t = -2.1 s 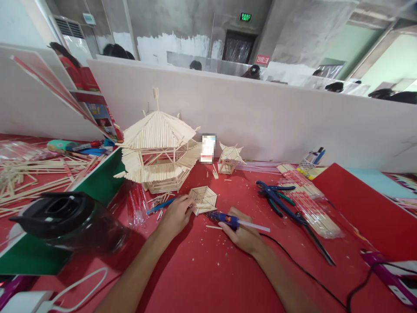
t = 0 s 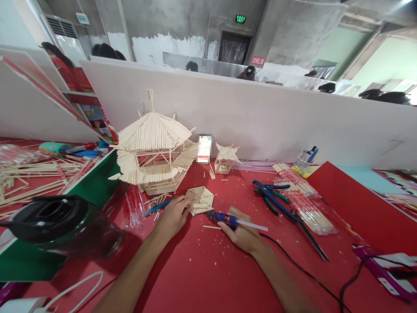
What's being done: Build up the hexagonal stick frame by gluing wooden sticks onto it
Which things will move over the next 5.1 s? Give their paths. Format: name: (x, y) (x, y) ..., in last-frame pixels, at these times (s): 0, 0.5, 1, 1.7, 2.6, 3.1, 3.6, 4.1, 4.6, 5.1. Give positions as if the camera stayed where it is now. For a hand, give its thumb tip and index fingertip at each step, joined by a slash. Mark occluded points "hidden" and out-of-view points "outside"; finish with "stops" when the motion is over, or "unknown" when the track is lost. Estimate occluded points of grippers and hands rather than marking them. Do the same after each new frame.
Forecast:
blue hot glue gun: (225, 219) (227, 219) (234, 217) (235, 216) (235, 215) (235, 215) (249, 197) (254, 200) (260, 191) (258, 193)
left hand: (190, 207)/(193, 210) (189, 207)/(193, 210) (190, 207)/(193, 210) (190, 207)/(193, 210) (189, 207)/(192, 210) (190, 207)/(192, 210) (188, 206)/(191, 210) (189, 203)/(191, 205) (188, 204)/(191, 207) (211, 197)/(210, 201)
right hand: (221, 220)/(228, 227) (223, 220)/(229, 227) (229, 218)/(234, 224) (229, 218)/(234, 222) (230, 217)/(233, 220) (231, 216)/(232, 220) (247, 201)/(242, 210) (259, 220)/(251, 211) (258, 210)/(255, 200) (257, 215)/(254, 213)

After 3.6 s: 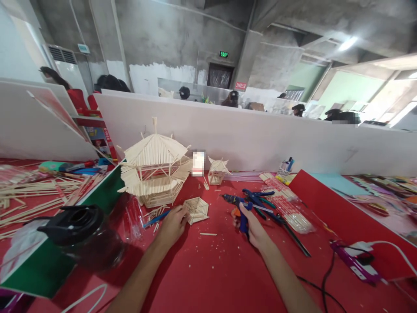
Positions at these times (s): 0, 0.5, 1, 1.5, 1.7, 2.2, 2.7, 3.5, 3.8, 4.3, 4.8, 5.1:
blue hot glue gun: (240, 203) (244, 205) (248, 197) (246, 199) (249, 199) (238, 203) stops
thin wooden stick: hidden hidden hidden (206, 198) (212, 199) (207, 208) (202, 217) stops
left hand: (186, 216)/(190, 219) (188, 213)/(190, 214) (187, 213)/(190, 216) (208, 205)/(207, 209) (212, 205)/(212, 208) (192, 211)/(195, 215) (191, 214)/(195, 217) (190, 216)/(195, 212) (190, 216)/(195, 213) (195, 222)/(196, 217) stops
right hand: (239, 206)/(235, 216) (249, 222)/(243, 215) (248, 213)/(245, 205) (247, 218)/(245, 217) (244, 211)/(241, 214) (240, 212)/(243, 203) (208, 212)/(205, 214) (211, 218)/(209, 223) stops

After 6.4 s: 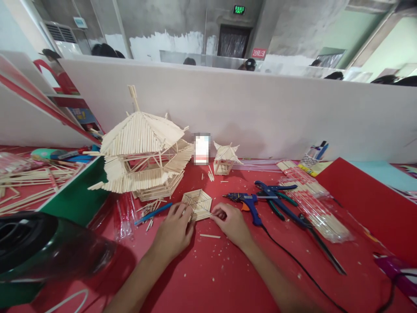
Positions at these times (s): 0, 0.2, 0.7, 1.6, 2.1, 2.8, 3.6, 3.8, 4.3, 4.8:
left hand: (192, 220)/(195, 215) (191, 220)/(194, 216) (192, 220)/(195, 215) (179, 227)/(192, 215) (178, 228)/(193, 216) (177, 227)/(192, 217) (192, 220)/(194, 216) (193, 219)/(194, 215) (193, 219)/(194, 215) (179, 226)/(192, 208)
right hand: (212, 216)/(212, 216) (213, 216)/(212, 215) (213, 215)/(208, 208) (200, 220)/(199, 207) (197, 221)/(196, 209) (197, 221)/(196, 209) (208, 216)/(203, 207) (209, 216)/(203, 206) (210, 216)/(203, 207) (214, 219)/(204, 206)

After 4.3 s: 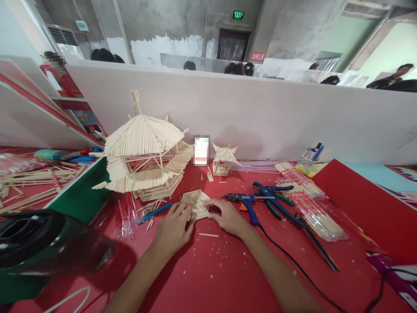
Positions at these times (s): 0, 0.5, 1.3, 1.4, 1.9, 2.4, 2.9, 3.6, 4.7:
thin wooden stick: hidden hidden (178, 212) (178, 212) (173, 212) (181, 212) (199, 215) (206, 212) (198, 218)
left hand: (192, 218)/(193, 214) (179, 225)/(191, 208) (173, 213)/(177, 205) (171, 214)/(175, 206) (163, 224)/(169, 219) (186, 216)/(187, 219) (185, 211)/(187, 214) (193, 217)/(191, 227) (188, 220)/(192, 208)
right hand: (209, 215)/(202, 207) (213, 218)/(203, 206) (203, 218)/(198, 209) (203, 218)/(198, 209) (204, 215)/(200, 208) (196, 227)/(195, 219) (215, 213)/(212, 216) (219, 206)/(219, 206) (207, 215)/(204, 220)

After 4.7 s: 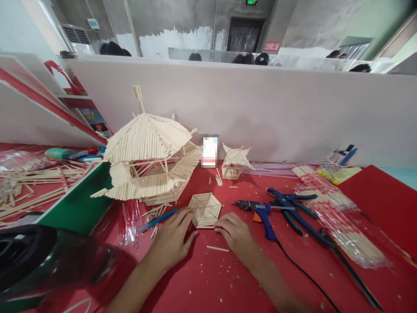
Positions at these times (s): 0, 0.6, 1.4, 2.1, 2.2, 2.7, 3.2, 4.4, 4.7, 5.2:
right hand: (216, 225)/(212, 230) (216, 224)/(212, 230) (226, 218)/(220, 220) (226, 215)/(219, 217) (225, 215)/(220, 218) (223, 218)/(219, 220) (224, 218)/(219, 222) (222, 219)/(218, 222) (220, 228)/(215, 228) (221, 229)/(216, 229)

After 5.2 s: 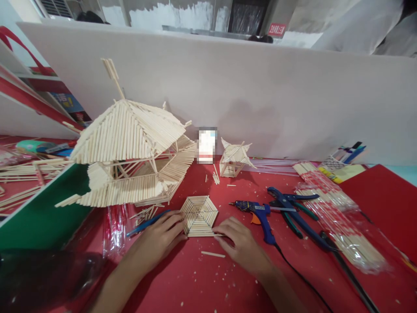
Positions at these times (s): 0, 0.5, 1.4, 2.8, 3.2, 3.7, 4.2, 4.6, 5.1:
hexagonal stick frame: (199, 216) (199, 215) (198, 215) (204, 217) (207, 225) (201, 220) (205, 224) (205, 224) (203, 221)
thin wooden stick: (201, 236) (200, 235) (201, 234) (206, 244) (206, 244) (206, 244) hidden hidden hidden
left hand: (184, 233)/(191, 227) (184, 234)/(191, 227) (184, 228)/(190, 229) (185, 220)/(183, 212) (191, 228)/(190, 214) (193, 229)/(192, 216) (197, 234)/(196, 222) (198, 234)/(197, 221) (194, 230)/(194, 221)
right hand: (217, 234)/(211, 234) (216, 233)/(211, 234) (216, 230)/(211, 231) (222, 225)/(222, 221) (222, 229)/(231, 228) (211, 242)/(216, 226) (202, 246)/(208, 224) stops

